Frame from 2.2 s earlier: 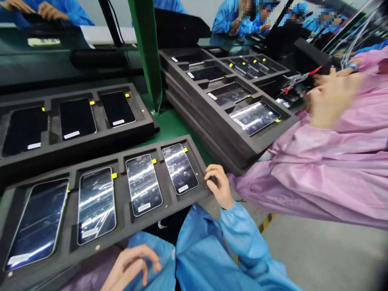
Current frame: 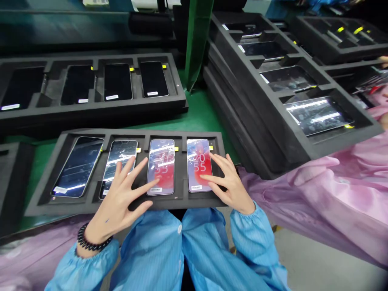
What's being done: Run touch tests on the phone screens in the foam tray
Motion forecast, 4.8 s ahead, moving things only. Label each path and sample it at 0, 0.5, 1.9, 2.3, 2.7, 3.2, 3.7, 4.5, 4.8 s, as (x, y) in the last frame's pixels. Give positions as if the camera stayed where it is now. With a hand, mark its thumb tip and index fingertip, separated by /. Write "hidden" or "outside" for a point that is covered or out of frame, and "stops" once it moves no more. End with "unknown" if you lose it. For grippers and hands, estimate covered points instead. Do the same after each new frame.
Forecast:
black foam tray holding four phones: (139, 170) (139, 170) (139, 170) (139, 170) (141, 170) (131, 160) (124, 136) stops
left hand: (148, 196)/(160, 180) (153, 181)/(159, 159) (148, 171)/(152, 154) (147, 165)/(152, 147) (94, 163)/(79, 145) unknown
right hand: (210, 180)/(199, 178) (206, 176)/(201, 159) (211, 160)/(207, 149) (195, 153)/(191, 143) (221, 157)/(223, 144) (223, 140)/(225, 124) (200, 114)/(198, 98) (164, 115)/(156, 102) (158, 124)/(149, 113)

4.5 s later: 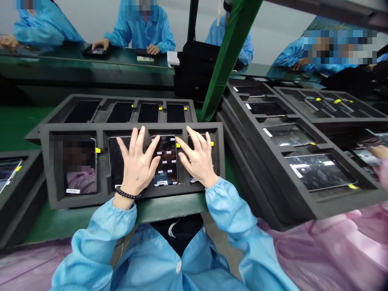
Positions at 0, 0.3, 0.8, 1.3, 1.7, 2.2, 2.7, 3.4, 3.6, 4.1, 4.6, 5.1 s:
left hand: (160, 155)/(159, 136) (154, 158)/(155, 140) (150, 178)/(156, 162) (152, 188)/(159, 172) (150, 200)/(159, 183) (159, 206)/(167, 183) (161, 204)/(170, 178) (195, 168)/(198, 150) (190, 176)/(195, 160) (193, 184)/(201, 169) (190, 194)/(195, 183) (165, 210)/(177, 187)
right hand: (180, 151)/(175, 139) (174, 157)/(168, 146) (178, 170)/(171, 163) (174, 179)/(169, 171) (173, 189)/(169, 185) (176, 165)/(172, 158) (174, 150)/(172, 137) (206, 164)/(203, 151) (211, 169)/(206, 159) (209, 176)/(203, 166) (215, 184)/(208, 183) (199, 187)/(192, 184)

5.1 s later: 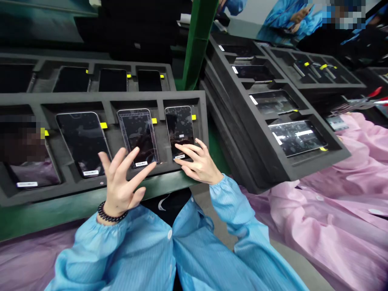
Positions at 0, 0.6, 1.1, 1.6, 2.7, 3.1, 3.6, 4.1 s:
left hand: (144, 189)/(154, 165) (128, 186)/(133, 169) (124, 182)/(128, 170) (133, 166)/(136, 146) (125, 134)/(121, 116) (132, 146)/(126, 123) (131, 184)/(136, 172) (113, 187)/(114, 168)
right hand: (183, 164)/(176, 162) (189, 148)/(183, 135) (202, 139)/(200, 135) (192, 135)/(189, 121) (195, 123)/(193, 113) (191, 135)/(188, 123) (199, 159)/(193, 162) (175, 131)/(172, 120)

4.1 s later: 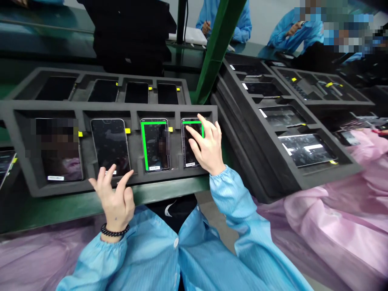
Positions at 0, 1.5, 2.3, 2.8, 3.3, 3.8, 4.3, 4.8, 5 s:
right hand: (189, 138)/(186, 128) (184, 138)/(181, 129) (185, 166)/(183, 160) (193, 149)/(187, 143) (185, 168)/(184, 167) (186, 171)/(184, 167) (182, 163)/(181, 133) (197, 158)/(204, 127) (204, 155)/(208, 127)

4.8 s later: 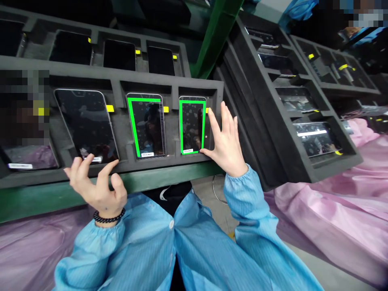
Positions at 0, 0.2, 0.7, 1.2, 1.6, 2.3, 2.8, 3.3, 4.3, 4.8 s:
right hand: (197, 145)/(208, 109) (205, 141)/(212, 108) (200, 144)/(210, 109) (190, 165)/(187, 157) (189, 161)/(185, 154) (158, 113)/(154, 103) (163, 109)/(161, 101) (163, 156)/(167, 154) (167, 150)/(165, 150) (157, 150)/(142, 127)

